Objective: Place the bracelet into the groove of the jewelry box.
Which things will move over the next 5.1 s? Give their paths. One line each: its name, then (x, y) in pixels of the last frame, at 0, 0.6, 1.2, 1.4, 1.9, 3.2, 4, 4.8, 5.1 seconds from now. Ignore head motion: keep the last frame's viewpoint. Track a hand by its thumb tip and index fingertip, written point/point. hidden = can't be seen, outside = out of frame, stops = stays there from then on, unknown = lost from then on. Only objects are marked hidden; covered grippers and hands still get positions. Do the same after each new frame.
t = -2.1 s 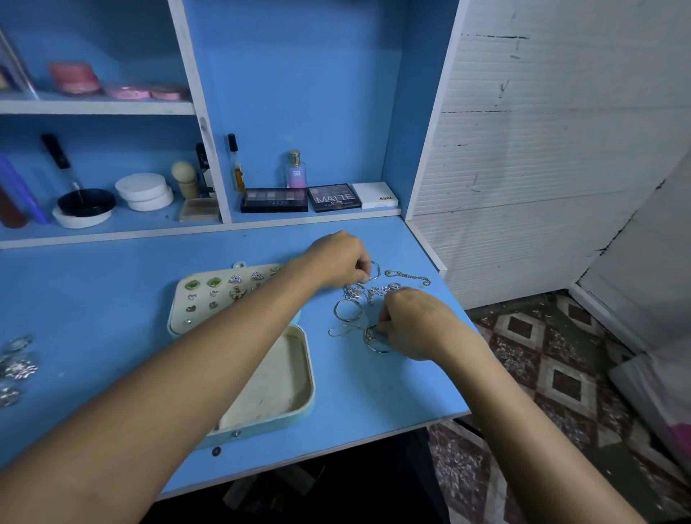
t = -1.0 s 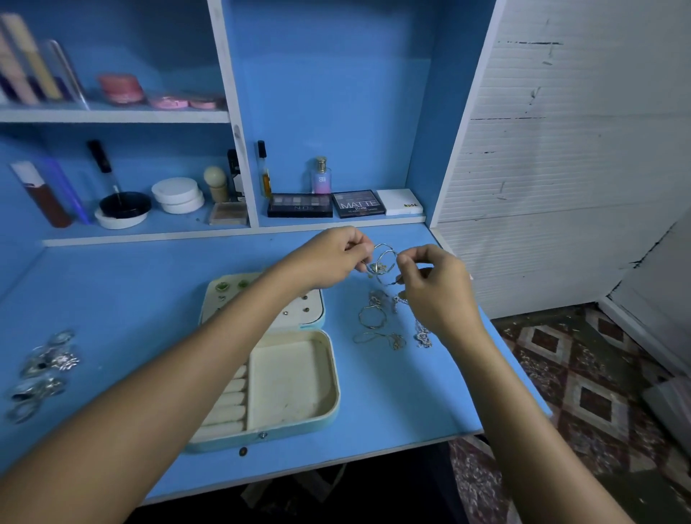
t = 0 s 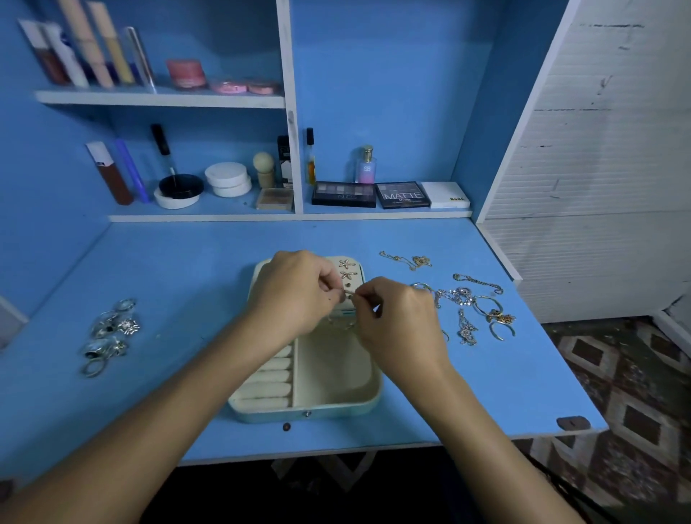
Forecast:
large silver hoop bracelet: (341, 314) (325, 351) (319, 347) (320, 346) (319, 345) hidden hidden (321, 346) (321, 346)
large silver hoop bracelet: (343, 316) (327, 352) (320, 348) (321, 347) (320, 346) hidden hidden (322, 348) (322, 348)
gold hoop bracelet: (488, 306) (488, 306) (488, 306) (488, 306) (488, 306) hidden hidden (462, 301) (446, 299)
left hand: (343, 293)/(343, 295) (316, 322)/(331, 322) (310, 310)/(322, 306) (317, 312)/(322, 310) (320, 319)/(316, 317) (428, 314)/(401, 295) (406, 299)/(408, 300) (420, 322)/(419, 300) (409, 308)/(409, 300)
right hand: (364, 296)/(360, 302) (348, 349)/(334, 346) (343, 335)/(325, 337) (340, 334)/(324, 333) (341, 338)/(324, 335) (482, 301)/(490, 293) (488, 301)/(482, 304) (468, 291)/(469, 295) (456, 291)/(457, 294)

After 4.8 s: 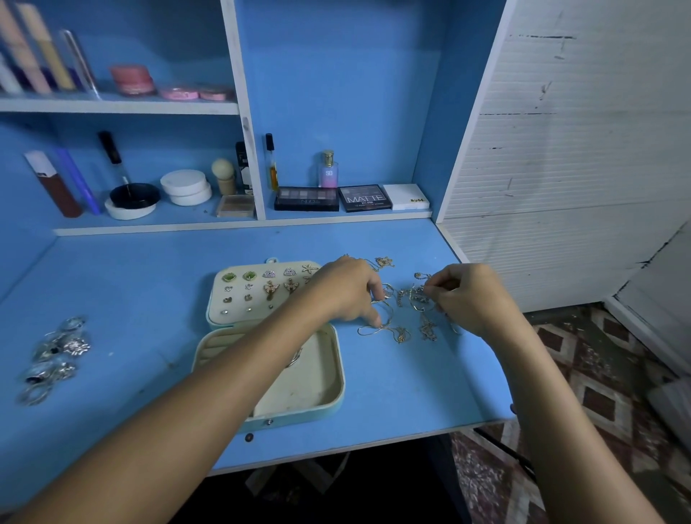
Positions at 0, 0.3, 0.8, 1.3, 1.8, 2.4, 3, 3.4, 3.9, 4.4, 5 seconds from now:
gold hoop bracelet: (378, 314) (372, 313) (369, 291) (353, 294) (310, 324) (320, 335) (317, 346) stops
gold hoop bracelet: (421, 298) (406, 298) (374, 292) (356, 295) (312, 326) (321, 336) (318, 347) stops
left hand: (382, 322)/(382, 300) (371, 309)/(371, 301) (370, 286)/(367, 277) (354, 286)/(352, 278) (307, 310)/(310, 308) (309, 325)/(319, 325) (309, 315)/(314, 315) (310, 320)/(308, 320) (314, 322)/(309, 324) (375, 284)/(373, 279) (390, 293)/(377, 287)
right hand: (427, 289)/(428, 292) (416, 289)/(416, 292) (384, 285)/(385, 286) (372, 288)/(370, 286) (338, 318)/(338, 314) (311, 362)/(303, 358) (317, 350)/(312, 354) (318, 343)/(313, 345) (323, 336)/(322, 339) (414, 290)/(408, 291) (454, 319)/(447, 306)

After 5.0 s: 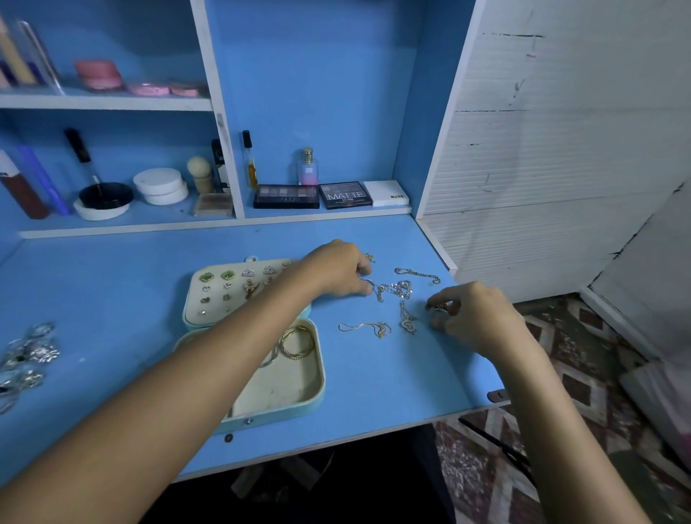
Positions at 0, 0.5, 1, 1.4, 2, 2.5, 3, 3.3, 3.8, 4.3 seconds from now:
small silver hoop bracelet: (367, 286) (367, 282) (368, 274) (372, 276) (335, 296) (294, 343) (284, 368) (283, 376) (283, 372) (274, 372)
small silver hoop bracelet: (438, 318) (440, 318) (430, 301) (396, 300) (337, 298) (294, 344) (283, 369) (283, 377) (284, 373) (275, 372)
left hand: (370, 288)/(358, 283) (368, 289)/(369, 275) (365, 272)/(368, 269) (371, 273)/(373, 266) (338, 288)/(341, 283) (289, 339)/(291, 342) (276, 353)/(279, 350) (270, 364)/(275, 371) (271, 370)/(283, 373) (262, 346)/(263, 346)
right hand: (433, 312)/(426, 300) (432, 320)/(432, 310) (427, 292)/(420, 289) (388, 288)/(391, 284) (352, 298)/(347, 288) (308, 342)/(306, 339) (293, 374)/(279, 372) (297, 373)/(281, 375) (295, 363)/(286, 367) (292, 340)/(289, 340)

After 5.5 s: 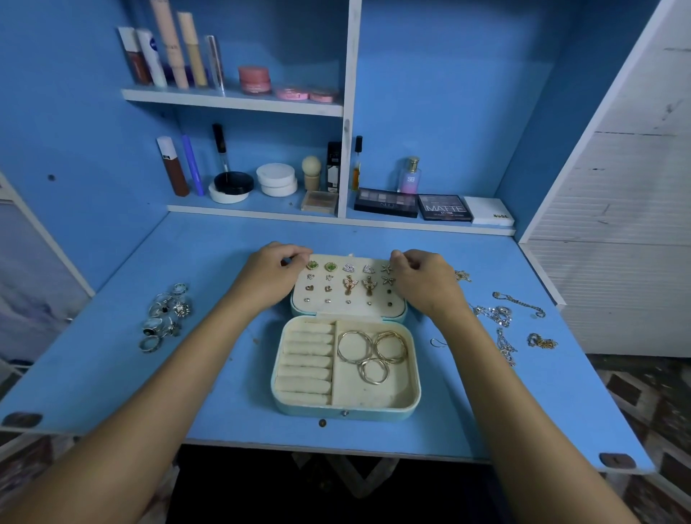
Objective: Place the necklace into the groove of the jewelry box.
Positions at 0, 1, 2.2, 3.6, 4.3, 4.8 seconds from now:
cream earring panel of the jewelry box: (349, 286) (351, 321) (348, 342) stops
thin gold pendant necklace: (462, 276) (462, 276) (462, 276) (439, 256) (446, 228) (450, 235)
left hand: (304, 253)/(313, 250) (287, 324)/(291, 319) (375, 267)/(372, 279) (420, 261)/(422, 260) (433, 231)/(434, 232) (431, 212)/(431, 213)
right hand: (396, 251)/(392, 272) (428, 323)/(417, 327) (452, 285)/(439, 276) (442, 265)/(435, 261) (433, 239)/(433, 234) (445, 222)/(438, 224)

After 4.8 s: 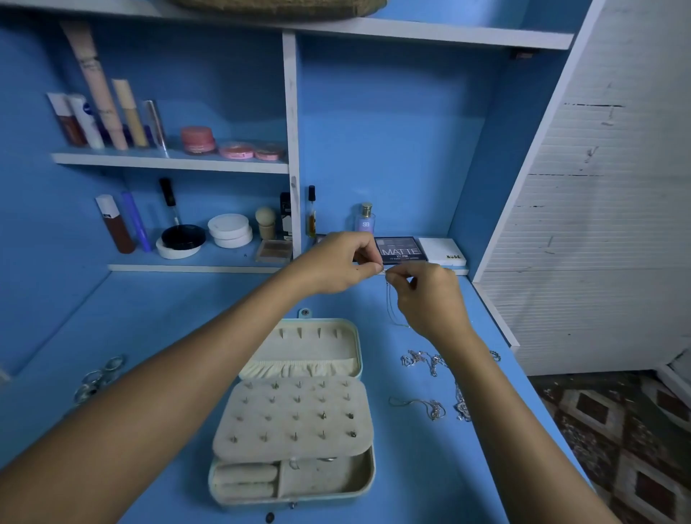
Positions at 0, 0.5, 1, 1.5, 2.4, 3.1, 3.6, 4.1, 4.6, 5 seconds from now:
thin gold pendant necklace: (390, 300) (376, 292) (343, 305) (309, 311) (279, 359) (273, 358) (281, 358) (271, 358) (267, 353) (260, 353)
left hand: (379, 265)/(379, 267) (367, 234)/(372, 235) (344, 222)/(352, 217) (305, 224)/(311, 231) (257, 309)/(268, 311) (240, 332)/(238, 348) (261, 334)/(267, 347) (257, 329)/(268, 324) (259, 361)/(272, 353) (262, 332)/(274, 329)
right hand: (395, 273)/(388, 275) (391, 247)/(383, 235) (381, 216)/(376, 207) (365, 218)/(344, 217) (287, 302)/(300, 316) (283, 319)/(289, 313) (286, 329)/(287, 331) (292, 311)/(274, 316) (319, 344)/(315, 346) (295, 343)/(280, 344)

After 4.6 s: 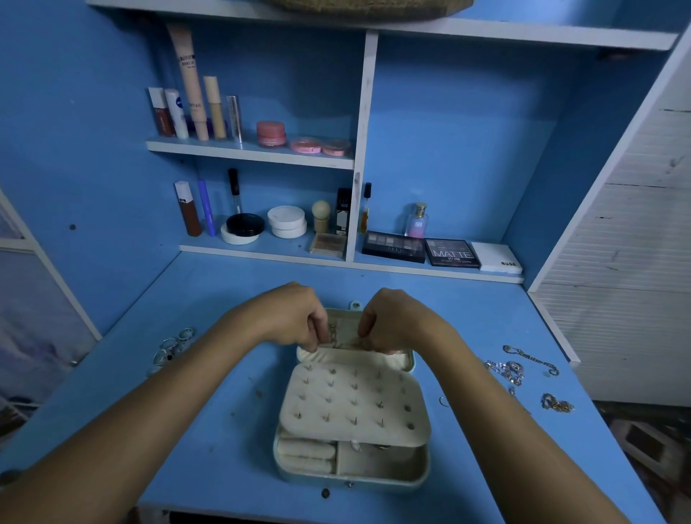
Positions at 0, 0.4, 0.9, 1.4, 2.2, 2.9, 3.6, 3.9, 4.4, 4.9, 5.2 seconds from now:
thin gold pendant necklace: (334, 337) (330, 336) (333, 339) (335, 342) hidden hidden hidden hidden (322, 329) (322, 329) hidden
silver chain necklace: (504, 371) (504, 371) (504, 371) (504, 371) (504, 371) (504, 371) (504, 371) (504, 371) (504, 371) (495, 371) (500, 356)
left hand: (315, 346)/(327, 340) (318, 319)/(329, 318) (336, 325)/(333, 331) (318, 327)/(330, 341) (336, 338)/(320, 349) (334, 348)/(320, 350) (381, 328)/(376, 329) (422, 336)/(422, 336) (467, 363)/(458, 354) (466, 361)/(460, 357) (478, 342)/(469, 342)
right hand: (372, 336)/(367, 339) (351, 333)/(339, 332) (351, 351)/(348, 350) (352, 347)/(349, 346) (355, 345)/(352, 346) (350, 349)/(351, 349) (408, 320)/(402, 321) (465, 334)/(461, 336) (477, 360)/(477, 352) (474, 362)/(466, 350) (471, 357)/(466, 357)

